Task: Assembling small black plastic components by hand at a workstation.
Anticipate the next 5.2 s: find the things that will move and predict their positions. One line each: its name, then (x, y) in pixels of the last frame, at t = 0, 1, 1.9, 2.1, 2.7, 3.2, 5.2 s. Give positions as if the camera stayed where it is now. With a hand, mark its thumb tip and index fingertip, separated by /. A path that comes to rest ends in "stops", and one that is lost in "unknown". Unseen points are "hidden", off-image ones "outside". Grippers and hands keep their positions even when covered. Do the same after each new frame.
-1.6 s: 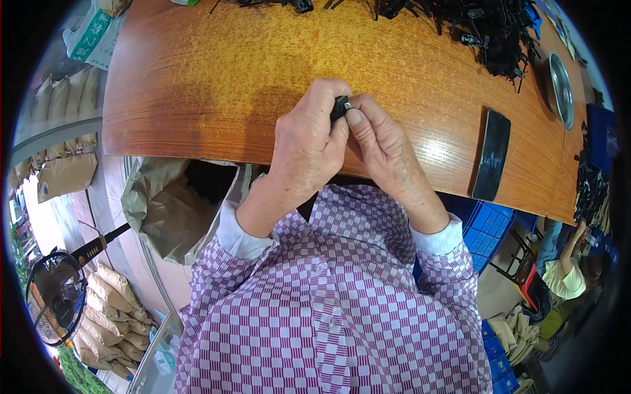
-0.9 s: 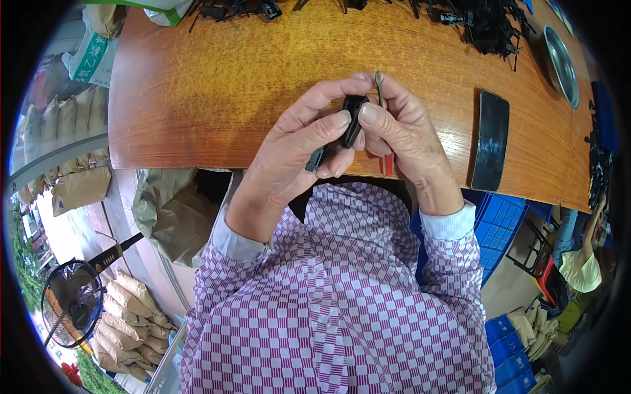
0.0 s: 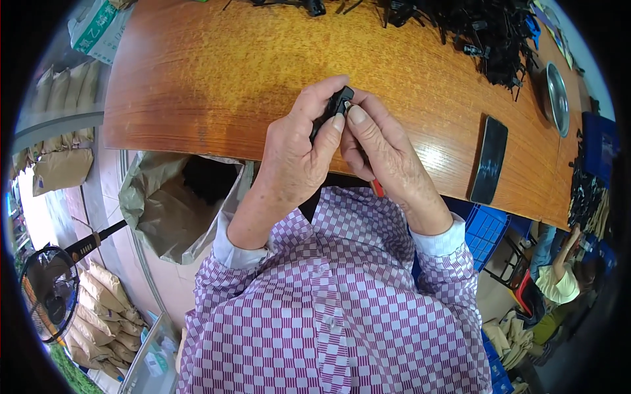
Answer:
red-handled trimming knife: (365, 156) hidden hidden hidden (368, 137) (347, 130) (369, 170)
black plastic part: hidden hidden (365, 141) (364, 165) (352, 130) (335, 124) (350, 115)
left hand: (339, 119)/(341, 82) (175, 190)/(169, 170) (343, 110)/(372, 120) (359, 138)/(382, 140) (356, 143)/(357, 114) (336, 137)/(335, 112) (346, 127)/(354, 93)
right hand: (358, 107)/(333, 101) (316, 18)/(343, 11) (383, 148)/(379, 118) (387, 163)/(379, 140) (373, 142)/(366, 142) (350, 138)/(350, 140) (367, 119)/(340, 111)

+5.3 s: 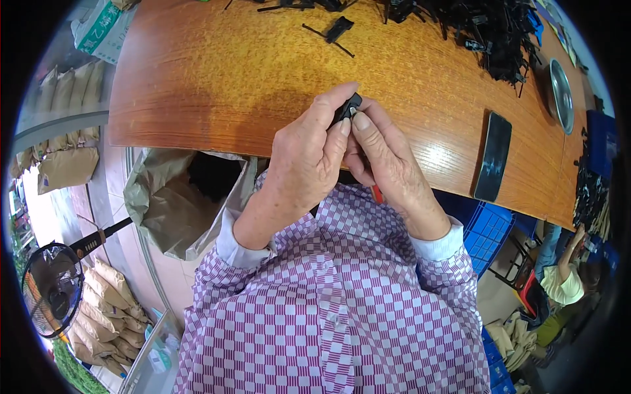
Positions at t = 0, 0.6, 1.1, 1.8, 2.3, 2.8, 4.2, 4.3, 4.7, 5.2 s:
red-handled trimming knife: (367, 163) (364, 115) (361, 81) (398, 131) (381, 127) (363, 113) (406, 172) (405, 172) (385, 169) hidden
black plastic part: (347, 108) (273, 119) hidden hidden hidden hidden hidden hidden hidden hidden
black plastic part: (339, 29) (339, 29) (319, 54) (376, 118) (374, 125) (347, 114) (397, 120) (401, 121) (383, 114) (179, 176)
left hand: (343, 120)/(349, 86) (265, 127)/(269, 101) (231, 153)/(213, 109) (384, 137)/(379, 108) (369, 137)/(380, 115) (352, 117)/(361, 88) (383, 132)/(398, 98) (389, 132)/(404, 100) (371, 125)/(384, 95) (180, 182)/(175, 163)
right hand: (362, 111)/(335, 105) (303, 103)/(302, 94) (339, 78)/(344, 73) (408, 135)/(401, 130) (383, 134)/(381, 140) (363, 120)/(361, 124) (416, 130)/(385, 112) (413, 128)/(384, 110) (380, 123)/(358, 102) (335, 18)/(353, 6)

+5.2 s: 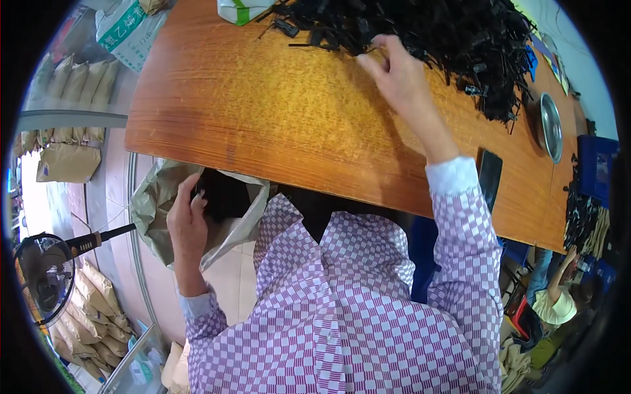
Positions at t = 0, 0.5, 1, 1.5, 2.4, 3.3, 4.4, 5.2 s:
red-handled trimming knife: hidden hidden hidden (392, 170) (384, 181) (411, 172) hidden (394, 185)
black plastic part: hidden (358, 72) (370, 176) (386, 161) (358, 132) (387, 161) (307, 166) (350, 195)
left hand: (197, 198)/(194, 178) (238, 160)/(235, 133) (363, 166)/(377, 157) (386, 176)/(396, 148) (360, 149)/(364, 117) (385, 177)/(399, 144) (305, 128)/(315, 143) (374, 163)/(391, 165)
right hand: (357, 63)/(370, 52) (353, 83)/(357, 68) (381, 184)/(378, 160) (401, 168)/(384, 153) (376, 158)/(364, 139) (397, 159)/(388, 161) (354, 54)/(370, 44) (392, 181)/(392, 161)

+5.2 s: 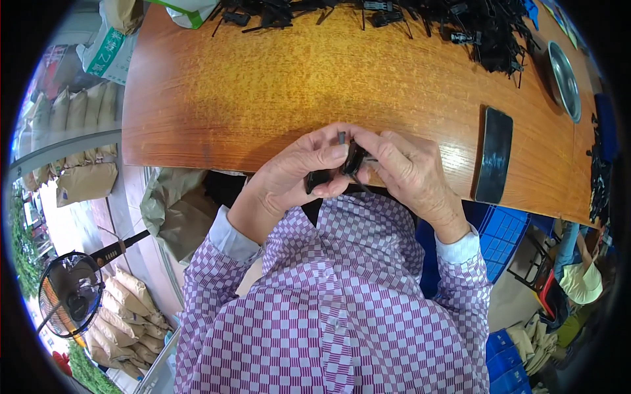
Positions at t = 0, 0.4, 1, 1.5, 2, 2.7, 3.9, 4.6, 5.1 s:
red-handled trimming knife: (373, 161) (372, 142) (348, 132) (371, 158) (396, 146) (364, 169) (318, 31) (394, 152) (391, 156)
black plastic part: (317, 179) (334, 156) (318, 157) (302, 158) (332, 177) (316, 146) hidden hidden hidden
black plastic part: (354, 158) (357, 138) (340, 132) (317, 113) (367, 142) (343, 116) hidden hidden hidden
black plastic part: hidden hidden hidden hidden hidden hidden (291, 23) (353, 97) (363, 136)
left hand: (337, 140)/(366, 138) (364, 153)/(362, 123) (341, 140)/(338, 115) (315, 112)/(318, 87) (363, 136)/(381, 112) (346, 133)/(350, 93) (219, 174)/(210, 147) (319, 98)/(352, 77) (362, 156)/(367, 117)
right hand: (372, 156)/(364, 134) (378, 148)/(369, 143) (347, 142)/(339, 141) (356, 127)/(347, 124) (376, 128)/(365, 110) (360, 123)/(335, 113) (308, 36)/(319, 33) (370, 146)/(375, 141) (391, 159)/(375, 136)

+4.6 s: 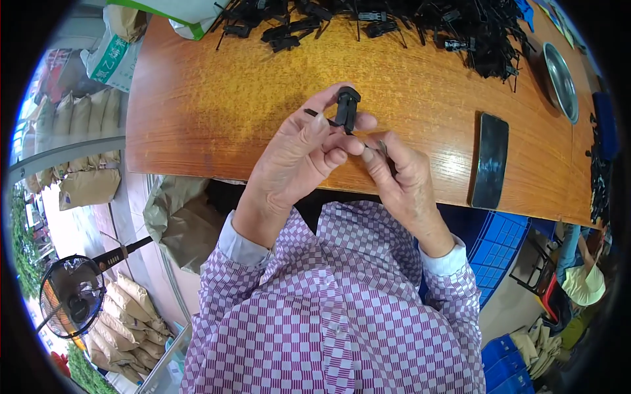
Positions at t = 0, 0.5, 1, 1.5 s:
red-handled trimming knife: (387, 161) (384, 164) (357, 205) (333, 203)
black plastic part: (346, 107) (356, 146) (347, 200) (325, 216)
left hand: (312, 109)/(345, 88) (355, 165)/(360, 126) (352, 211)/(359, 178) (324, 212)/(333, 200)
right hand: (365, 155)/(369, 150) (383, 167)/(369, 145) (360, 215)/(342, 183) (334, 213)/(321, 192)

